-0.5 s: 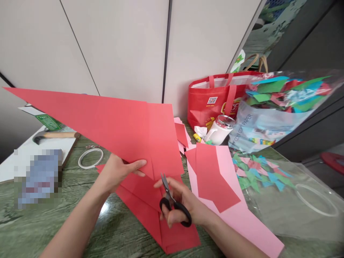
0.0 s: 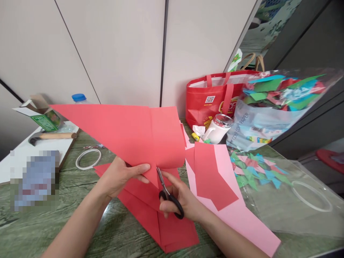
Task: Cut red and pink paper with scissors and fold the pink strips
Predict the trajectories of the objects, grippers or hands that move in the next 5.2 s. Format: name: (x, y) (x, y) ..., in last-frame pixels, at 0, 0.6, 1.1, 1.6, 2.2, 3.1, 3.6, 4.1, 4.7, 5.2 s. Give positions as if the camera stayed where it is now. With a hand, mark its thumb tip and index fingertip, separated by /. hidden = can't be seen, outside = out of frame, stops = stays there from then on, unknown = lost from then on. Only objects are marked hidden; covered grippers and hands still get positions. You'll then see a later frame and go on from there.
black-handled scissors: (167, 195) (169, 192) (173, 194) (173, 195) (173, 197) (174, 195) (175, 198) (175, 199) (175, 186) (175, 185)
folded red paper sheet: (134, 135) (127, 134) (131, 139) (132, 139) (132, 140) (133, 142) (133, 143) (134, 143) (140, 146) (140, 146)
left hand: (152, 166)/(150, 152) (156, 165)/(154, 155) (163, 173)/(159, 168) (163, 174)/(157, 170) (163, 173)/(159, 169) (159, 167)/(157, 158) (159, 169)/(157, 159) (159, 169)/(158, 159) (164, 173)/(160, 163) (164, 174)/(161, 165)
right hand: (158, 211)/(155, 172) (158, 201)/(158, 178) (159, 199)/(159, 187) (158, 198)/(162, 190) (157, 197)/(163, 191) (157, 197)/(159, 182) (157, 197)/(162, 188) (156, 196)/(161, 188) (158, 195)/(163, 184) (159, 194)/(163, 184)

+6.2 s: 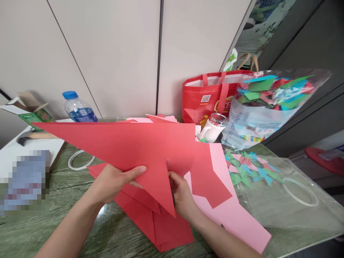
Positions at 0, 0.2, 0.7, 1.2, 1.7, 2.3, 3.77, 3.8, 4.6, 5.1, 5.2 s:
black-handled scissors: (170, 182) (172, 183) (172, 179) (171, 176) (174, 170) (174, 169) (178, 169) (178, 169) (177, 164) (180, 171) (180, 171)
folded red paper sheet: (134, 150) (137, 152) (138, 152) (139, 153) (144, 157) (144, 157) (147, 164) (147, 164) (148, 165) (151, 169) (151, 169)
left hand: (147, 165)/(145, 156) (146, 167)/(145, 158) (147, 166)/(146, 158) (147, 168)/(147, 160) (152, 172)/(152, 164) (154, 172)/(154, 164) (145, 169)/(144, 158) (145, 169)/(144, 158) (145, 169)/(145, 159) (147, 172)/(146, 161) (147, 172)/(147, 160)
right hand: (155, 190)/(158, 181) (155, 190)/(159, 177) (155, 190)/(160, 180) (158, 188)/(160, 182) (159, 186)/(163, 177) (160, 184)/(164, 179) (162, 181)/(166, 174) (162, 181)/(166, 174) (165, 179)/(166, 177) (165, 179)/(169, 171) (165, 178)/(169, 171)

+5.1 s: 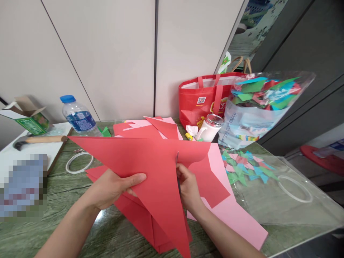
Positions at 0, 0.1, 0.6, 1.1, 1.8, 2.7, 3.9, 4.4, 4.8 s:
black-handled scissors: (178, 172) (178, 172) (178, 175) (181, 174) (182, 174) (184, 163) (192, 150) (213, 152) (187, 157)
folded red paper sheet: (150, 171) (150, 171) (150, 170) (154, 174) (155, 173) (138, 157) (151, 134) stops
folded red paper sheet: (138, 209) (138, 209) (138, 209) (138, 209) (138, 209) (138, 209) (140, 184) (141, 178) (141, 168)
small red rectangular paper offcut: hidden hidden hidden hidden (195, 153) (175, 154) (174, 160) (203, 171) (203, 171)
left hand: (145, 173)/(144, 162) (145, 173)/(144, 162) (145, 173)/(144, 162) (149, 177)/(149, 168) (149, 177)/(150, 168) (135, 156)/(135, 153) (123, 201)/(140, 174) unknown
right hand: (163, 180)/(167, 172) (163, 179)/(167, 172) (167, 179)/(168, 177) (169, 174)/(170, 168) (171, 175)/(172, 173) (175, 163)/(178, 159) (186, 152)/(192, 145) (207, 156)/(208, 150) (175, 159)/(183, 155)

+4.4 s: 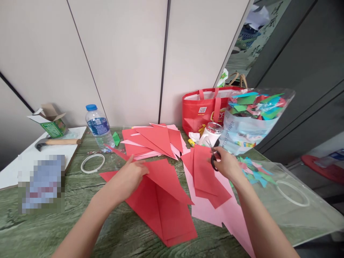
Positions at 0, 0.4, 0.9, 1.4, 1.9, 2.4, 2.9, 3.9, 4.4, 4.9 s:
black-handled scissors: (214, 156) (192, 158) (199, 157) (194, 160) (181, 175) (181, 174) (176, 179) (168, 194) stops
folded red paper sheet: (154, 174) (159, 161) (157, 148) (141, 136) (134, 144) (132, 146) (119, 129) (132, 132) stops
right hand: (209, 159)/(210, 154) (181, 160)/(187, 157) (188, 156)/(194, 155) (182, 161)/(188, 159) (168, 174)/(175, 169) (170, 172)/(176, 172) (165, 180)/(166, 170) (158, 200)/(156, 190) stops

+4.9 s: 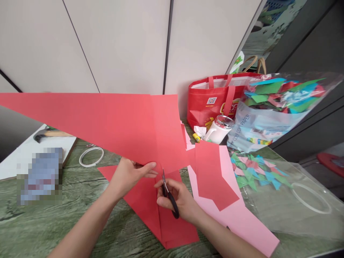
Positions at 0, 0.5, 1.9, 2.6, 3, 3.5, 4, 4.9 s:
folded red paper sheet: (125, 125) (124, 126) (123, 128) (129, 129) (129, 130) (133, 132) (138, 135) (144, 141)
left hand: (158, 164)/(154, 161) (159, 163)/(154, 160) (160, 166)/(155, 160) (163, 169)/(158, 161) (162, 170)/(158, 162) (164, 172)/(160, 162) (167, 174)/(161, 165) (157, 162)/(159, 157)
right hand: (156, 203)/(156, 190) (157, 203)/(156, 190) (156, 200)/(158, 191) (157, 200)/(159, 189) (157, 197)/(159, 192) (157, 199)/(162, 189) (159, 196)/(164, 190) (158, 195)/(163, 189)

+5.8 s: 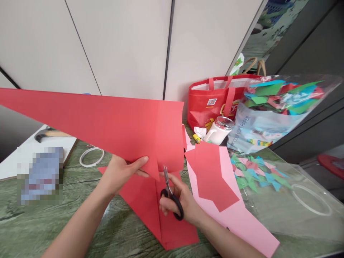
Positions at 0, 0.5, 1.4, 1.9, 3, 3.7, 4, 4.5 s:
black-handled scissors: (170, 193) (169, 195) (175, 196) stops
folded red paper sheet: (125, 129) (138, 133) (140, 138) (136, 137) (136, 141) (141, 143) stops
left hand: (151, 156)/(147, 146) (155, 164)/(154, 151) (162, 172)/(160, 161) (162, 171)/(161, 163) (158, 168)/(155, 157) (161, 170)/(159, 159) (161, 170)/(159, 160) (155, 162)/(152, 154)
right hand: (158, 203)/(157, 178) (158, 204)/(157, 174) (160, 197)/(161, 189) (161, 195)/(161, 189) (159, 196)/(161, 187) (160, 198)/(163, 187) (160, 194)/(166, 190) (160, 194)/(166, 191)

